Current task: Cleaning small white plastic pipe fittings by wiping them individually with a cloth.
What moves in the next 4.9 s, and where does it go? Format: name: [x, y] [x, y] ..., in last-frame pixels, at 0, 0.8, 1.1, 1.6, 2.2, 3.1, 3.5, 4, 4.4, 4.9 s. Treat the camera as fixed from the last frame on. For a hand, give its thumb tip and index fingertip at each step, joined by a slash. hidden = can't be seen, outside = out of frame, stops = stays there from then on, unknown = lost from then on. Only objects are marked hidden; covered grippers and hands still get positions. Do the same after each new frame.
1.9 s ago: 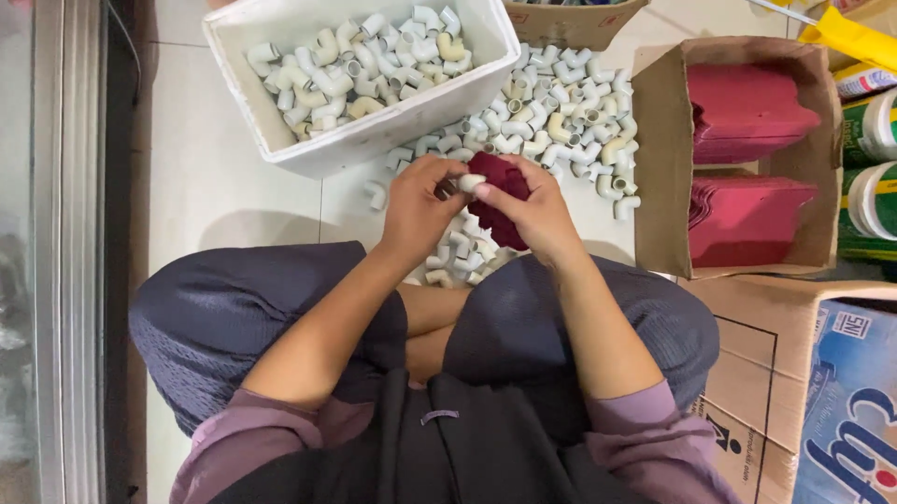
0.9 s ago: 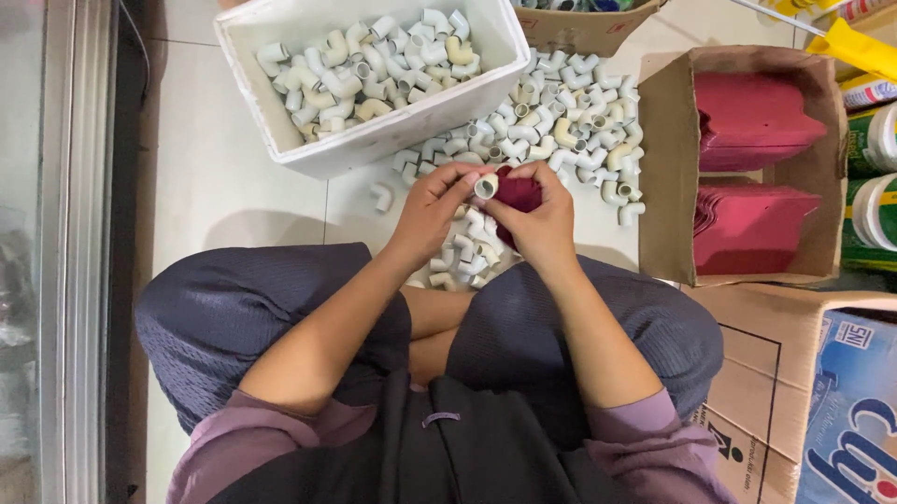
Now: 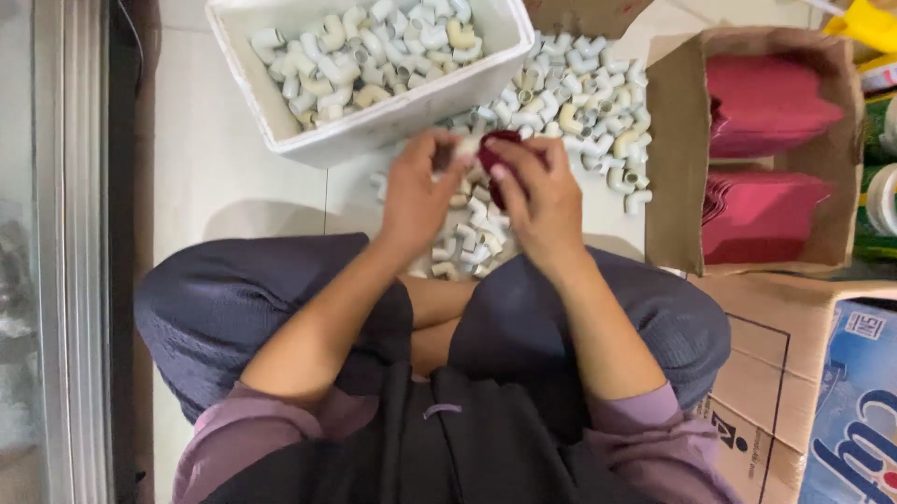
dark red cloth: [499, 157] [543, 168] [526, 175] [496, 170] [496, 174] [518, 191] [534, 189] [592, 182] [591, 179] [589, 175]
white plastic elbow fitting: [380, 185] [427, 174] [442, 171] [492, 185] [492, 187] [491, 188] hidden hidden hidden hidden
left hand: [462, 157]/[455, 141] [385, 200]/[383, 193] [450, 189]/[434, 182] [495, 198]/[495, 194] [464, 168]/[482, 183] [502, 198]/[486, 163] [373, 136]/[384, 126] [414, 258]/[390, 249] [463, 196]/[433, 204] [460, 269]/[442, 261]
right hand: [499, 170]/[493, 145] [533, 170]/[549, 131] [518, 147]/[525, 133] [506, 169]/[493, 143] [487, 191]/[485, 166] [499, 172]/[503, 169] [539, 151]/[529, 156] [614, 141]/[597, 140] [607, 139]/[593, 140] [600, 138]/[586, 139]

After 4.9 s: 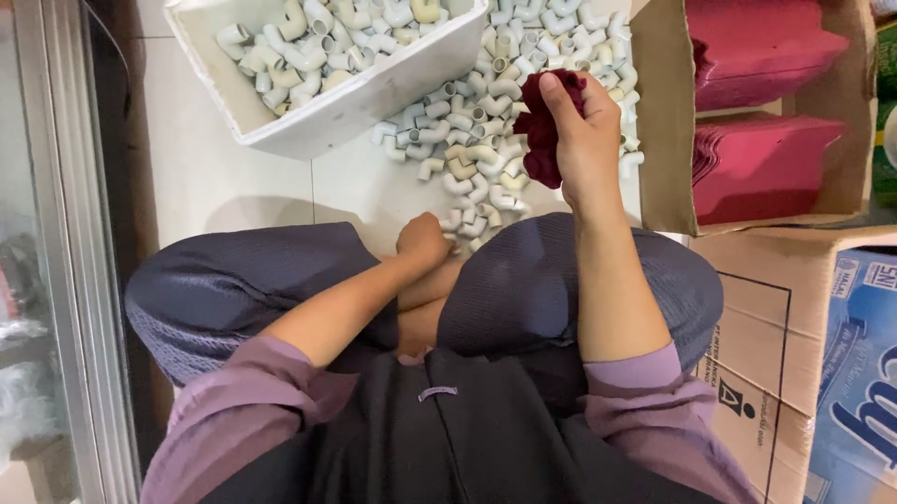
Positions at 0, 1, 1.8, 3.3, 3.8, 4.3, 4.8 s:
dark red cloth: [544, 126] [467, 177] [476, 155] [569, 124] [564, 126] [559, 129] [556, 125]
left hand: [450, 246]/[432, 239] [432, 156]/[420, 127] [436, 153]/[439, 135] [476, 256]/[464, 258] [490, 229]/[485, 238] [442, 263]/[430, 268] [427, 263]/[421, 265]
right hand: [549, 83]/[538, 87] [471, 138]/[458, 132] [451, 148]/[465, 121] [577, 84]/[586, 80] [573, 86]/[582, 81] [567, 83]/[573, 81] [567, 83]/[572, 80]

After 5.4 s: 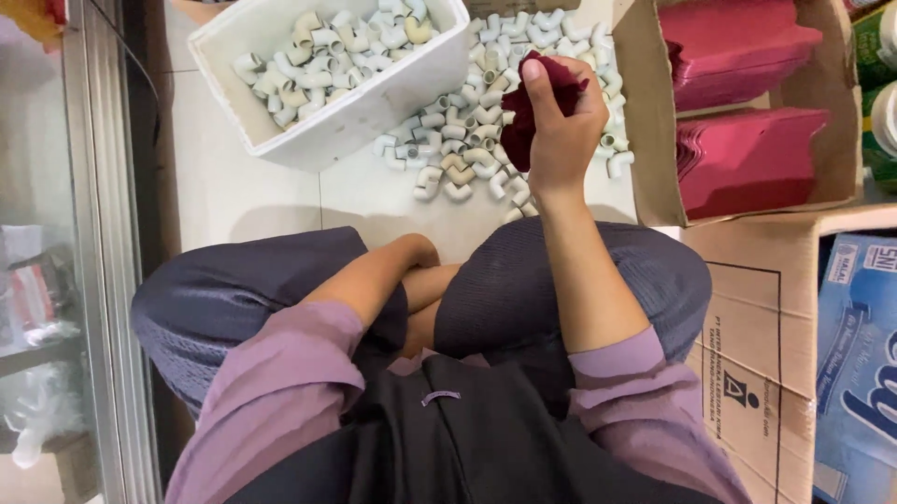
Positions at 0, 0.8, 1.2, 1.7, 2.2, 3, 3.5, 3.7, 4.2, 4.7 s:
dark red cloth: [533, 109] [408, 121] [447, 154] [440, 151] [464, 151] [494, 123] [487, 127] [456, 131] [452, 169] [445, 161]
left hand: [434, 270]/[427, 267] [425, 152]/[419, 135] [418, 144]/[405, 121] [405, 137]/[416, 126] [421, 147]/[410, 121] [416, 194]/[406, 185] [430, 200]/[428, 190] [431, 168]/[421, 162] [427, 179]/[426, 155] [420, 149]/[427, 145]
right hand: [536, 70]/[541, 67] [415, 133]/[396, 109] [421, 146]/[437, 119] [408, 162]/[424, 146] [436, 151]/[450, 139] [504, 83]/[500, 78] [488, 89]/[484, 90] [451, 102]/[450, 98] [452, 128]/[442, 126] [417, 172]/[427, 147]

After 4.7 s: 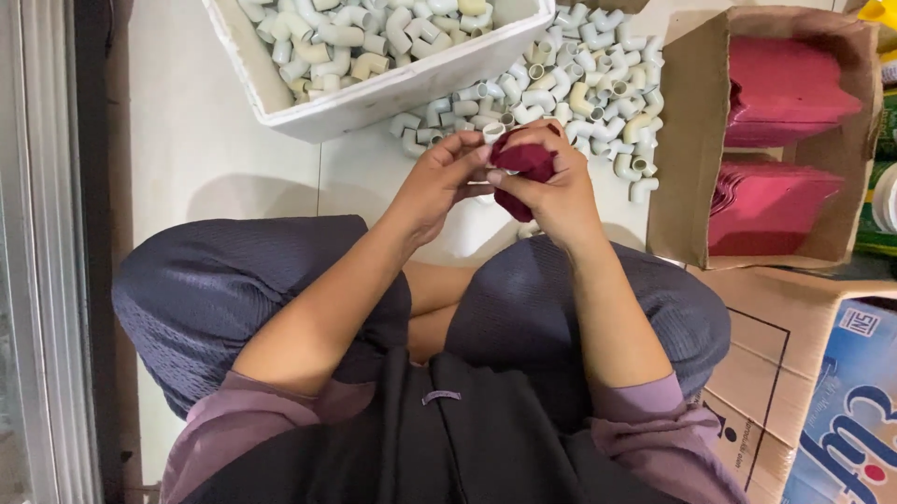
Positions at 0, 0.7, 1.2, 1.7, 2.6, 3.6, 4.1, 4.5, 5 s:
dark red cloth: [521, 174] [519, 169] [623, 139] [645, 141] [613, 143] [480, 146] [499, 151] [512, 179] [507, 178]
white plastic elbow fitting: [495, 137] [502, 159] hidden hidden hidden hidden hidden hidden hidden
white plastic elbow fitting: hidden hidden hidden hidden hidden [458, 142] [468, 145] [487, 128] [491, 142]
left hand: [486, 149]/[489, 144] [499, 165]/[486, 124] [464, 131]/[465, 116] [568, 245]/[586, 238] [567, 242]/[557, 233] [467, 146]/[460, 146] [472, 137]/[472, 151] [485, 147]/[478, 121] [483, 152]/[473, 125]
right hand: [486, 179]/[505, 155] [520, 134]/[511, 138] [664, 96]/[638, 94] [693, 102]/[665, 104] [652, 103]/[626, 103] [486, 159]/[476, 131] [486, 160]/[487, 140] [530, 149]/[519, 128] [508, 152]/[510, 132]

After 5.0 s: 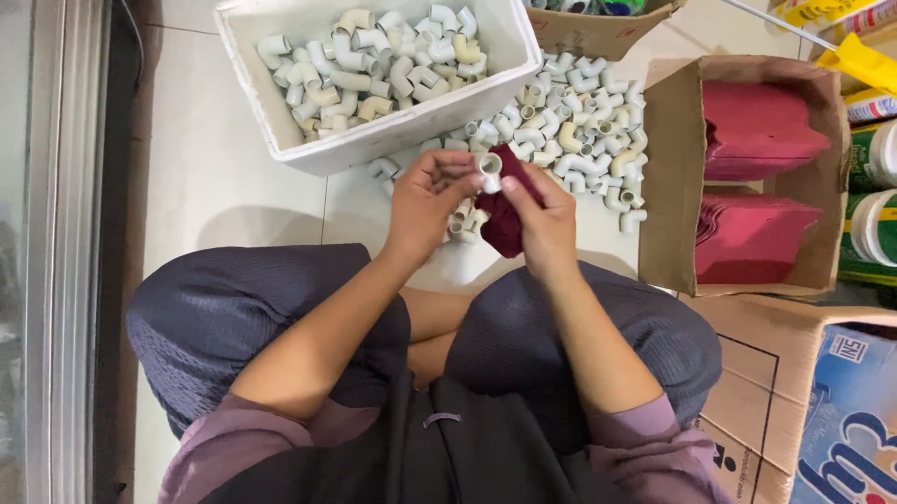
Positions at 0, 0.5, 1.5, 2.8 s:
dark red cloth: [503, 204] [503, 213] [510, 154] [548, 175]
white plastic elbow fitting: [489, 172] [501, 209] [473, 165] hidden
left hand: [482, 181]/[473, 158] [492, 207]/[491, 195] [463, 169]/[463, 162] [452, 188]/[454, 171]
right hand: [504, 181]/[505, 164] [514, 178]/[491, 182] [518, 167]/[498, 153] [536, 165]/[556, 134]

